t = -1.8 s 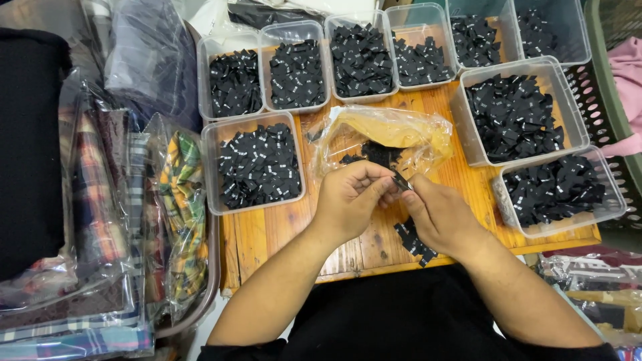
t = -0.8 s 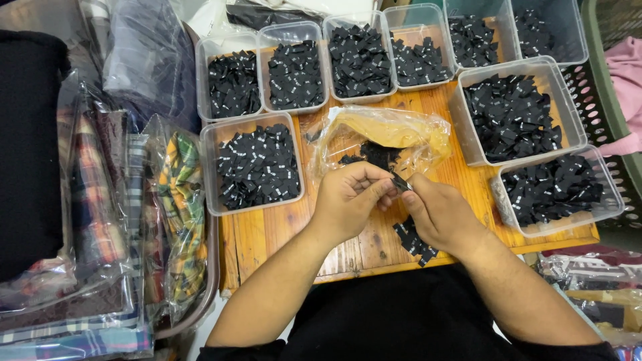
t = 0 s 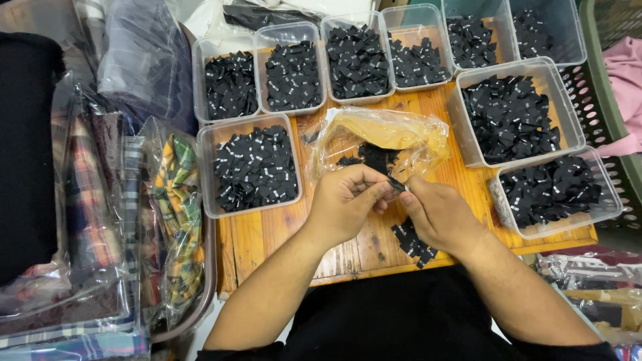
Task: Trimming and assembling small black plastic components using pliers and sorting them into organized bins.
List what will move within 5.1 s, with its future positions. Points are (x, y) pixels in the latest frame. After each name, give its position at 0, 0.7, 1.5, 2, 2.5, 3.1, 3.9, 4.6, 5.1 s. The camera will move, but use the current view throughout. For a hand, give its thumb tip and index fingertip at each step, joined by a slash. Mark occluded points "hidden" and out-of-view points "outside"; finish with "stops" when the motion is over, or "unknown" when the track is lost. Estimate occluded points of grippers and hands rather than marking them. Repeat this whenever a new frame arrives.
thread snips with pink-wrapped handle: (404, 189) (419, 176) (417, 182) (430, 172) (431, 170) (423, 179) (397, 184) stops
small black label: (390, 182) (384, 170) (380, 169) (393, 183) (391, 176) (391, 178) (387, 176) stops
left hand: (388, 183)/(390, 185) (375, 173)/(382, 163) (383, 172)/(376, 153) (387, 179)/(384, 161) (378, 173)/(373, 159) (389, 179)/(390, 174) (386, 177)/(387, 171) stops
right hand: (406, 193)/(411, 202) (425, 182)/(427, 203) (387, 187)/(386, 174) (406, 178)/(402, 171) (401, 182)/(399, 169) (396, 177)/(395, 173) (392, 184)/(384, 192) (394, 188)/(385, 197) (396, 187)/(389, 201)

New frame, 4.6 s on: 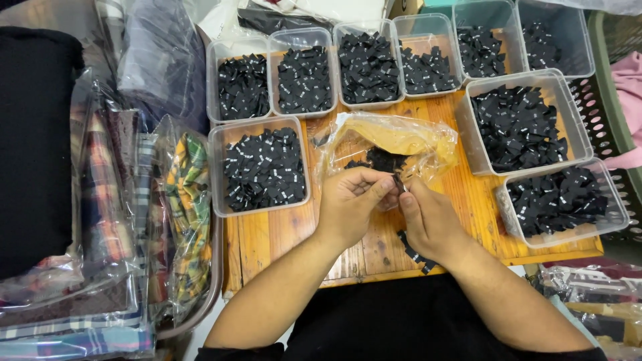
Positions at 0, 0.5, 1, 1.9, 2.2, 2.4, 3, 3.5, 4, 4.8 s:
thread snips with pink-wrapped handle: (402, 189) (402, 188) (400, 184) (405, 183) (402, 185) (401, 186) (404, 184) (418, 180) (417, 180) (438, 166)
small black label: (394, 178) (394, 179) (393, 178) (394, 176) (395, 176) (394, 177) (392, 175) (382, 171) (386, 170) (402, 177)
left hand: (392, 179)/(395, 176) (392, 179)/(395, 177) (389, 176)/(392, 176) (389, 174)/(393, 174) (388, 175)/(392, 175) (388, 174)/(391, 175) (386, 173)/(391, 174) (371, 173)/(386, 164) (379, 171)/(384, 155) (388, 174)/(392, 154)
right hand: (404, 192)/(393, 201) (405, 192)/(397, 206) (402, 188)/(400, 206) (413, 180)/(413, 213) (412, 184)/(412, 216) (410, 183)/(410, 216) (413, 181)/(415, 213) (425, 182)/(419, 211) (423, 187)/(415, 198) (414, 178)/(412, 181)

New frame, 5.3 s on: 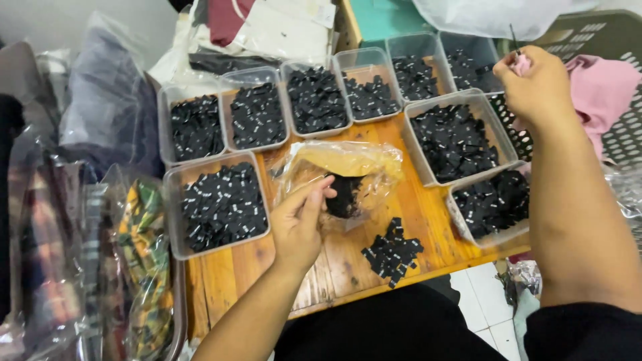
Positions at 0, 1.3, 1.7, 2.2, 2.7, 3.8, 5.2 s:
thread snips with pink-wrapped handle: (520, 56) (397, 221) (398, 227) (409, 229) (404, 213) (403, 200) (402, 206)
small black label: hidden hidden hidden hidden (377, 229) (365, 204) (368, 209)
left hand: (317, 191)/(329, 178) (346, 201)/(346, 190) outside outside (356, 289)/(347, 261) (360, 206)/(356, 189) (363, 212)/(365, 203)
right hand: (501, 67)/(501, 74) (398, 230)/(396, 223) (399, 238)/(402, 234) (391, 236)/(392, 228) (381, 229)/(383, 234) (378, 212)/(377, 205) (377, 210)/(374, 204)

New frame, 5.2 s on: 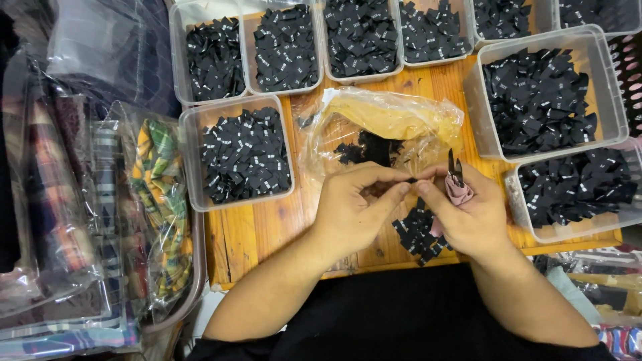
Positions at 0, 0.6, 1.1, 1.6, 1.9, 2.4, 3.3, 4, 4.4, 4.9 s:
thread snips with pink-wrapped handle: (456, 182) (429, 196) (425, 194) (423, 194) (417, 193) (418, 189) (425, 190) (412, 193) stops
small black label: (412, 180) (405, 175) (404, 176) (404, 178) (399, 177) (399, 175) (397, 180) (393, 175) stops
left hand: (406, 185)/(411, 175) (401, 177)/(404, 170) (399, 177)/(402, 172) (401, 179)/(404, 174) (395, 179)/(397, 175) (394, 178)/(398, 173) (393, 183)/(394, 172) (389, 178)/(368, 156) (389, 179)/(365, 160) (388, 178)/(363, 162)
right hand: (423, 183)/(421, 175) (434, 201)/(423, 206) (428, 199)/(420, 203) (429, 198)/(419, 205) (422, 197)/(415, 207) (430, 191)/(420, 211) (437, 193)/(418, 209) (421, 197)/(413, 211) (421, 196)/(411, 212) (417, 192)/(412, 210)

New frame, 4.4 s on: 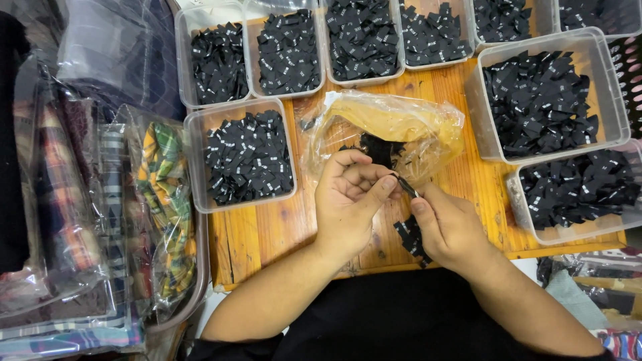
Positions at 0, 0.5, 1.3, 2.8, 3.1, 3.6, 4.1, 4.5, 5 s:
thread snips with pink-wrapped handle: (412, 194) (410, 192) (453, 178) (454, 115) (440, 195) (427, 211) (476, 192) (465, 183) (455, 187)
small black label: hidden hidden hidden hidden hidden hidden (432, 196) (419, 189) (413, 187)
left hand: (390, 181)/(366, 161) (390, 180)/(364, 164) (378, 178)/(374, 162) (332, 156)/(324, 146) (343, 159)/(335, 150) (350, 161)/(341, 151) (412, 193)/(416, 182) (416, 195)/(417, 181) (410, 193)/(413, 181)
right hand: (422, 197)/(413, 213) (418, 194)/(413, 211) (425, 180)/(424, 176) (431, 117)/(438, 111) (443, 210)/(439, 195) (429, 223)/(429, 211) (443, 206)/(442, 199) (435, 193)/(429, 184) (422, 193)/(422, 184)

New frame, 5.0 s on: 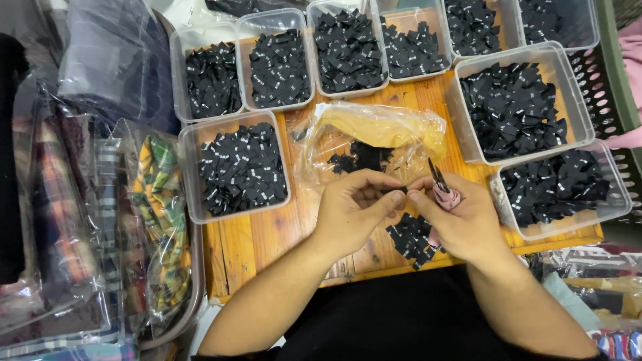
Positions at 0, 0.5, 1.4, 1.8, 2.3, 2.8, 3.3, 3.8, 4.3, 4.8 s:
thread snips with pink-wrapped handle: (441, 188) (417, 197) (408, 199) (407, 198) (411, 195) (437, 196) (435, 194) (409, 202) (404, 201) (403, 200)
small black label: (402, 190) (395, 183) (395, 185) (394, 185) (394, 184) (382, 178) (385, 183) (384, 184) (386, 187) (388, 188)
left hand: (400, 195)/(401, 184) (393, 188)/(396, 180) (394, 190)/(393, 182) (394, 189)/(393, 183) (394, 189)/(392, 182) (387, 186)/(386, 172) (387, 187)/(384, 179) (386, 187)/(374, 177) (388, 189)/(368, 173) (389, 191)/(364, 171)
right hand: (411, 195)/(410, 187) (424, 200)/(409, 207) (414, 203)/(402, 207) (411, 202)/(403, 208) (418, 198)/(410, 209) (422, 202)/(418, 196) (430, 199)/(417, 199) (414, 204)/(404, 208) (409, 202)/(400, 207) (409, 200)/(399, 210)

